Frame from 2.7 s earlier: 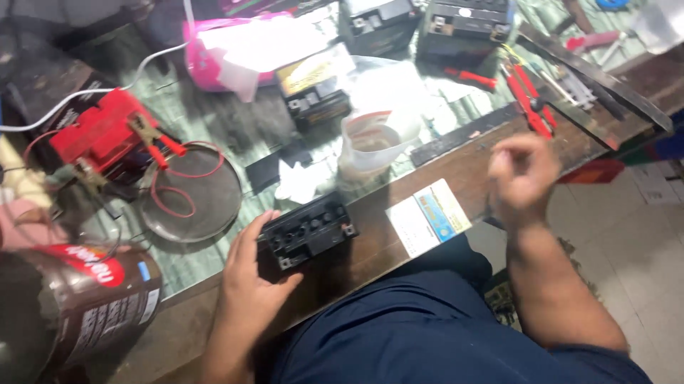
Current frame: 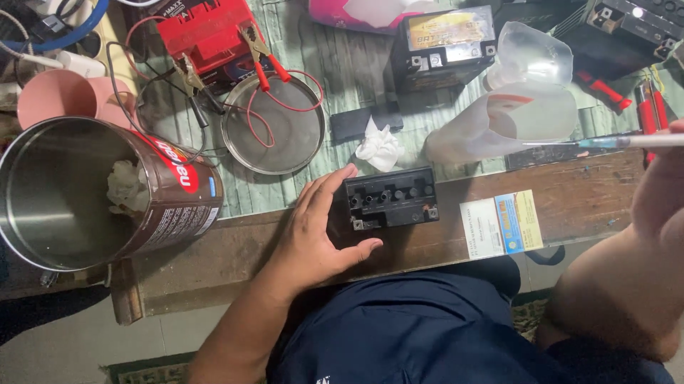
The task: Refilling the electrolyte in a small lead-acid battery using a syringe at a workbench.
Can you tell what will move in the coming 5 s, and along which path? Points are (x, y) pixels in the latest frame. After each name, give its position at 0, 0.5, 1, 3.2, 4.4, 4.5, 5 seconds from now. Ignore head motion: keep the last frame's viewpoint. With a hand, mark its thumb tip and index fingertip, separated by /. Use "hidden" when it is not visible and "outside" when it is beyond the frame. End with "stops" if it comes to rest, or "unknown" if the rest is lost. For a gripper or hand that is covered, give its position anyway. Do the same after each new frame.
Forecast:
thin syringe with blue needle hub: hidden hidden hidden (643, 90) (535, 179) stops
left hand: (378, 243)/(352, 170) (370, 223)/(359, 170) (454, 140)/(462, 119) (371, 193)/(379, 199) (384, 185)/(383, 196) (385, 186)/(383, 196) (379, 150)/(375, 155)

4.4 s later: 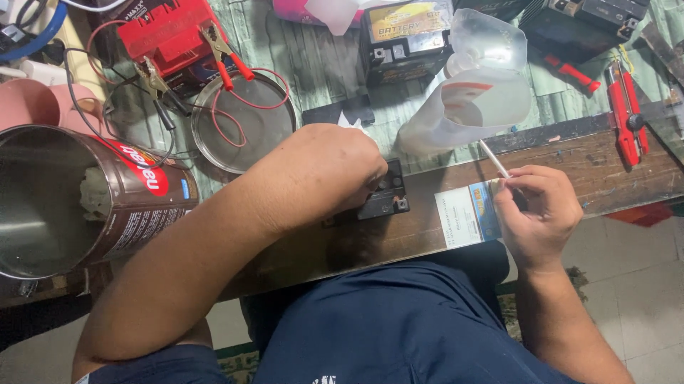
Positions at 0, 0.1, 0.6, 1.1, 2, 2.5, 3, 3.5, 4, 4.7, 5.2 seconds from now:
thin syringe with blue needle hub: (499, 166) (499, 165) (501, 162) (502, 161) (467, 185) (438, 205) (370, 177) (349, 183) (343, 185) stops
left hand: (347, 180)/(348, 191) (348, 181)/(347, 191) (339, 145)/(336, 151) (313, 137)/(307, 150) (298, 146)/(281, 164) (262, 122)/(287, 131) (285, 125)/(309, 134) (298, 145)/(322, 154) (344, 191)/(350, 175) (341, 190)/(347, 185) (342, 194)/(344, 182)

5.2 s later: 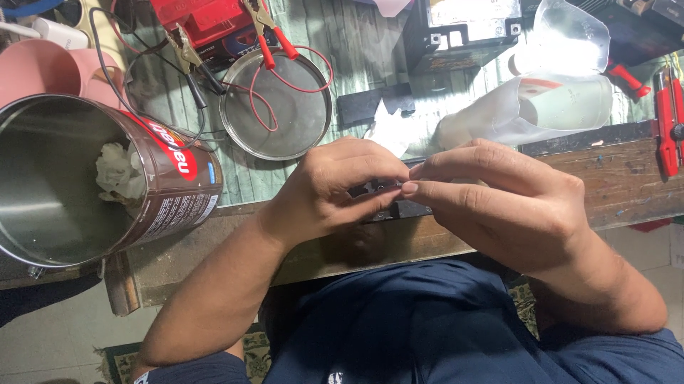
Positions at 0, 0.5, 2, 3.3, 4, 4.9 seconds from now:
thin syringe with blue needle hub: (407, 181) (409, 181) (421, 183) (427, 183) (431, 182) (437, 181)
left hand: (403, 194)/(408, 181) (402, 192)/(413, 177) (400, 188)/(395, 174) stops
right hand: (413, 198)/(409, 190) (418, 179)/(415, 172) (429, 171)/(465, 143) (444, 173)/(491, 140) (452, 169)/(504, 139) (464, 165)/(527, 141)

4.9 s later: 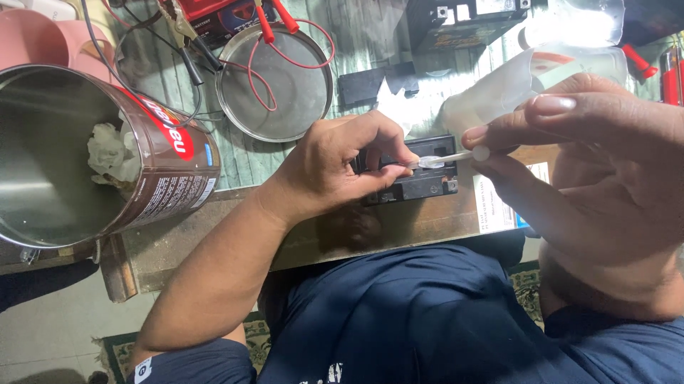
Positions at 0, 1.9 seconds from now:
thin syringe with blue needle hub: (444, 159) (541, 97)
left hand: (407, 173)/(399, 157) (362, 132)/(378, 107)
right hand: (472, 141)/(543, 109) (676, 141)/(638, 127)

